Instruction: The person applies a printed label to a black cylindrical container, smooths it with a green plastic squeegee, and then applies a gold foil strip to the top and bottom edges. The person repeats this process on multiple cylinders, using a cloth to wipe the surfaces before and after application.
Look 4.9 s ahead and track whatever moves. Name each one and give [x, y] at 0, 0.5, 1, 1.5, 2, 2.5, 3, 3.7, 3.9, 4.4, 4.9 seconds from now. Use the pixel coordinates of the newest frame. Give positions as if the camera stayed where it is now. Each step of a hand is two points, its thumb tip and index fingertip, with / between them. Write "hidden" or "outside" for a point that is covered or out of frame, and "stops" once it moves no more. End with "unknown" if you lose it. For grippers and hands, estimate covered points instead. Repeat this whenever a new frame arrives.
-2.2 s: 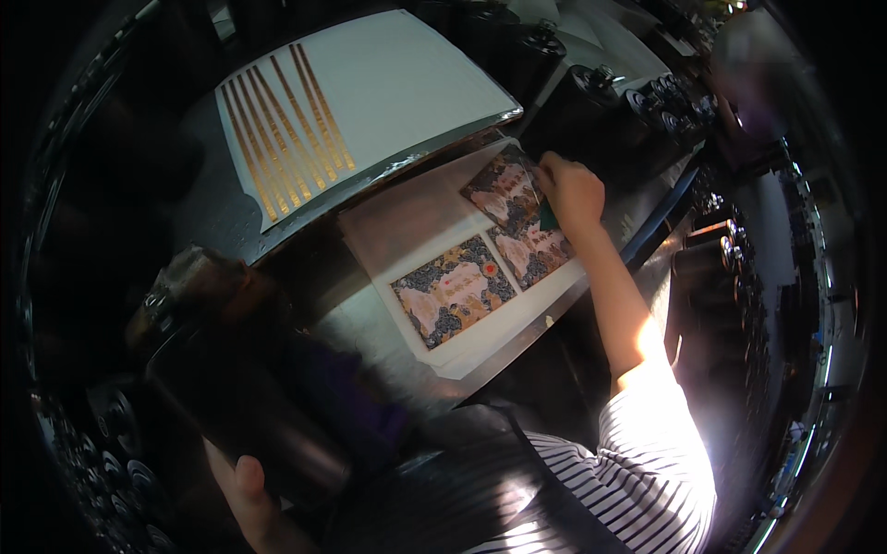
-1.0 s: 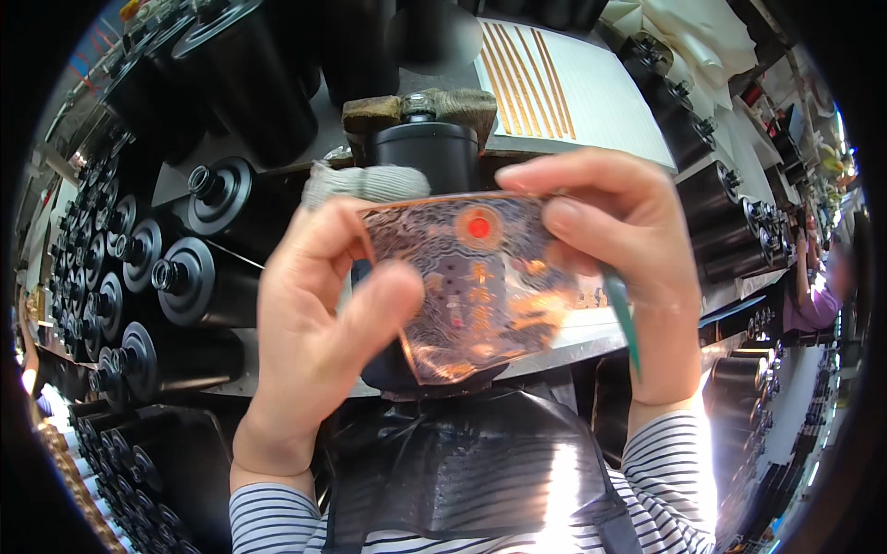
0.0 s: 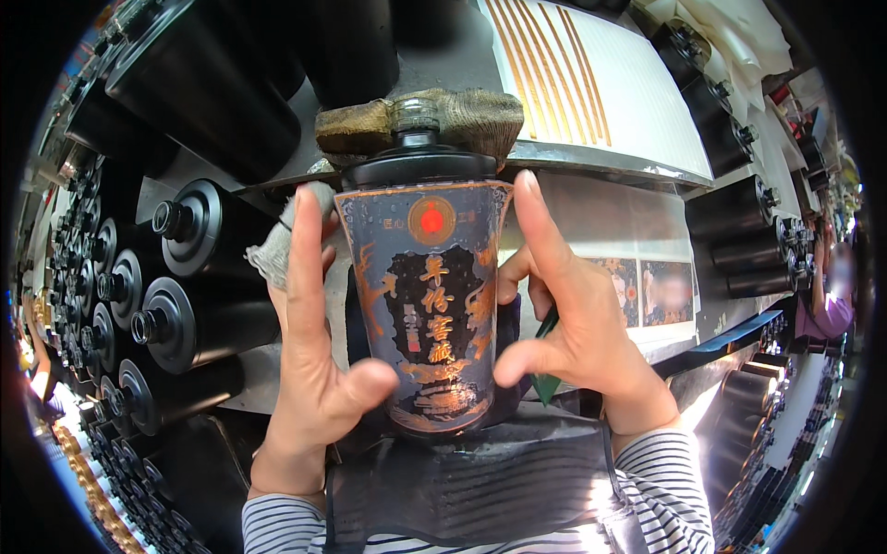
black cylindrical bottle: [430, 284] [427, 285] [426, 301] [423, 304] [426, 295] [426, 296] [434, 303] [409, 330] [409, 330] [409, 330] [431, 322]
printed dragon label: [432, 305] [429, 301] [430, 322] [429, 323] [425, 318] [424, 320] [463, 327] [441, 330] [441, 330] [441, 330] [456, 330]
green plastic squeegee: [546, 363] [538, 385] [545, 395] [547, 390] [545, 380] [547, 381] [658, 213] [353, 436] [355, 250] [400, 499] [397, 454]
left hand: [413, 379]/[316, 203] [401, 336]/[328, 189] [389, 441]/[335, 236] [391, 436]/[314, 227] [373, 358]/[307, 191] [405, 346]/[332, 191] [457, 435]/[370, 290] [332, 373]/[326, 302] [328, 372]/[327, 311] [344, 411]/[325, 329] [451, 402]/[354, 300]
right hand: [484, 392]/[502, 179] [467, 386]/[493, 177] [486, 418]/[490, 205] [492, 420]/[492, 192] [487, 400]/[496, 178] [488, 400]/[505, 172] [659, 156]/[642, 147] [413, 388]/[387, 381] [414, 311]/[386, 292] [450, 434]/[432, 419] [445, 264]/[442, 228]

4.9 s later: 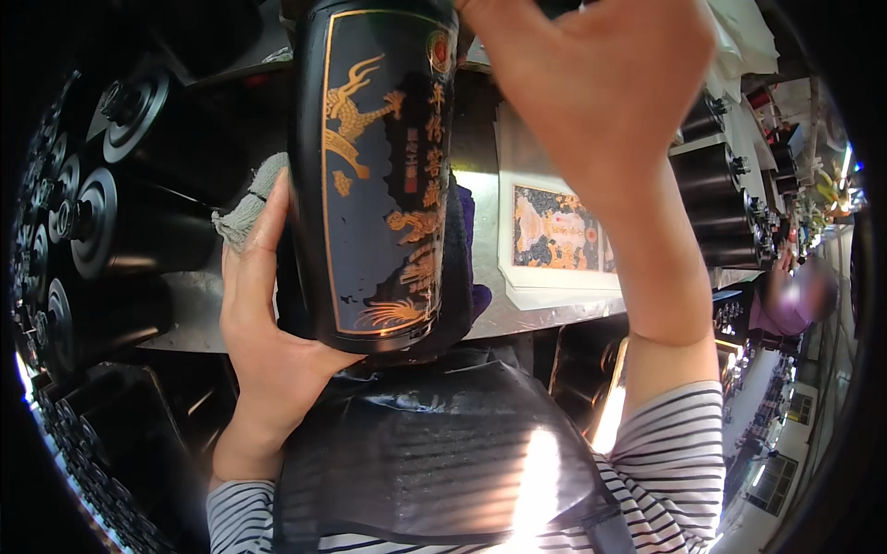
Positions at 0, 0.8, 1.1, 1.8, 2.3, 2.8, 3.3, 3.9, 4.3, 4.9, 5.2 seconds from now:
black cylindrical bottle: [374, 173] [371, 170] [370, 178] [368, 179] [363, 172] [369, 171] [387, 169] [379, 170] [370, 153] stops
printed dragon label: [405, 173] [369, 165] [363, 177] [347, 176] [341, 172] [348, 183] [400, 176] [415, 176] [405, 130] stops
green plastic squeegee: [321, 350] [325, 180] [370, 115] [465, 11] [417, 340] [367, 391] [501, 7] [367, 304] [376, 469] [602, 150] [616, 186]
gold foil strip: [564, 19] [564, 19] [564, 19] [564, 19] [564, 19] [564, 19] [564, 19] [564, 19] [564, 19] [567, 25] [617, 111]
left hand: [395, 317]/[290, 182] [388, 318]/[290, 200] [383, 312]/[294, 204] [383, 307]/[289, 195] [371, 325]/[260, 188] [367, 312]/[299, 186] [382, 321]/[295, 194] [377, 369]/[285, 228] [234, 307]/[236, 207] [278, 193]/[315, 98] [583, 210]/[582, 212]
right hand: [398, 110]/[399, 68] [368, 252]/[393, 179] [395, 184]/[406, 132] [434, 43]/[447, 10] [483, 357]/[456, 353] [444, 397]/[413, 392] [509, 26]/outside [447, 226]/[432, 208] [447, 412]/[428, 389] [580, 113]/[585, 90] [605, 239]/[627, 203]

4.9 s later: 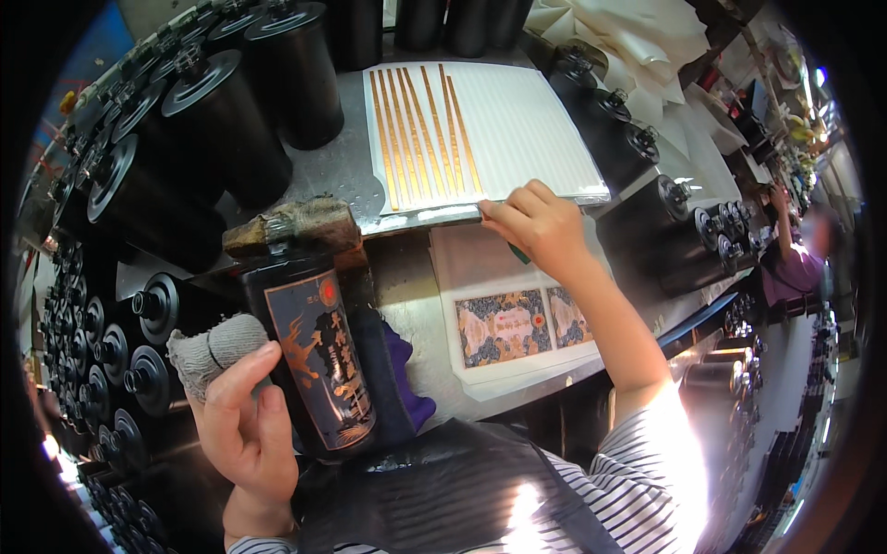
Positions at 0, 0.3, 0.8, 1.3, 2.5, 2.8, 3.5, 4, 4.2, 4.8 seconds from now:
black cylindrical bottle: [316, 353] [316, 353] [316, 353] [316, 353] [304, 345] [314, 350] [322, 351] [318, 333] [323, 340] [318, 343]
printed dragon label: [327, 360] [327, 360] [327, 360] [327, 360] [316, 355] [331, 360] [330, 360] [331, 347] [331, 342] [324, 340]
green plastic squeegee: [518, 252] [516, 298] [499, 432] [412, 346] [395, 318] [392, 320] [396, 317] [422, 310] [418, 327] [434, 311]
gold foil strip: [466, 138] [464, 271] [386, 429] [297, 293] [290, 273] [292, 276] [299, 270] [306, 259] [297, 263] [310, 263]
left hand: [261, 387]/[262, 341] [426, 368]/[446, 356] [339, 420]/[377, 433] [264, 310]/[264, 311] [241, 261]/[250, 230] [254, 267]/[260, 237] [303, 335]/[267, 272] [359, 334]/[370, 271] [361, 384]/[248, 272] [359, 372]/[245, 270]
right hand: [494, 223]/[490, 204] [473, 369]/[472, 347] [413, 398]/[399, 377] [336, 284]/[351, 281] [331, 268]/[360, 263] [334, 271]/[360, 262] [332, 241]/[359, 260] [353, 223]/[367, 250] [341, 257]/[363, 263] [358, 244]/[371, 251]

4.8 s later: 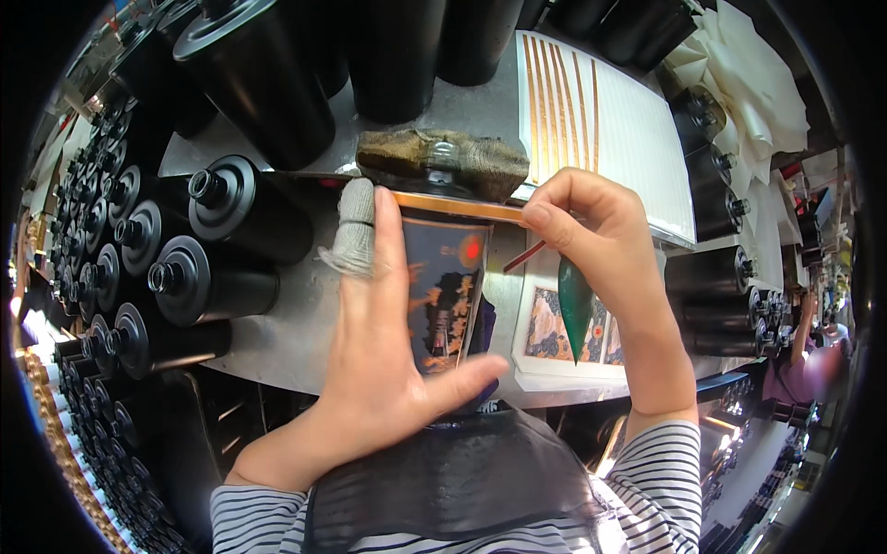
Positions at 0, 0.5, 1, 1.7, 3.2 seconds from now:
printed dragon label: [448, 298] [443, 387] [407, 314] [396, 309] hidden
gold foil strip: [471, 209] [513, 216] [452, 205] [453, 205] [479, 207]
left hand: [483, 345]/[381, 187] [433, 305]/[484, 219] [463, 330]/[374, 187] [449, 317]/[370, 191] [433, 295]/[450, 198]
right hand: [523, 208]/[524, 220] [539, 195]/[526, 218] [516, 208]/[525, 223] [513, 211]/[522, 221] [523, 213]/[524, 223]

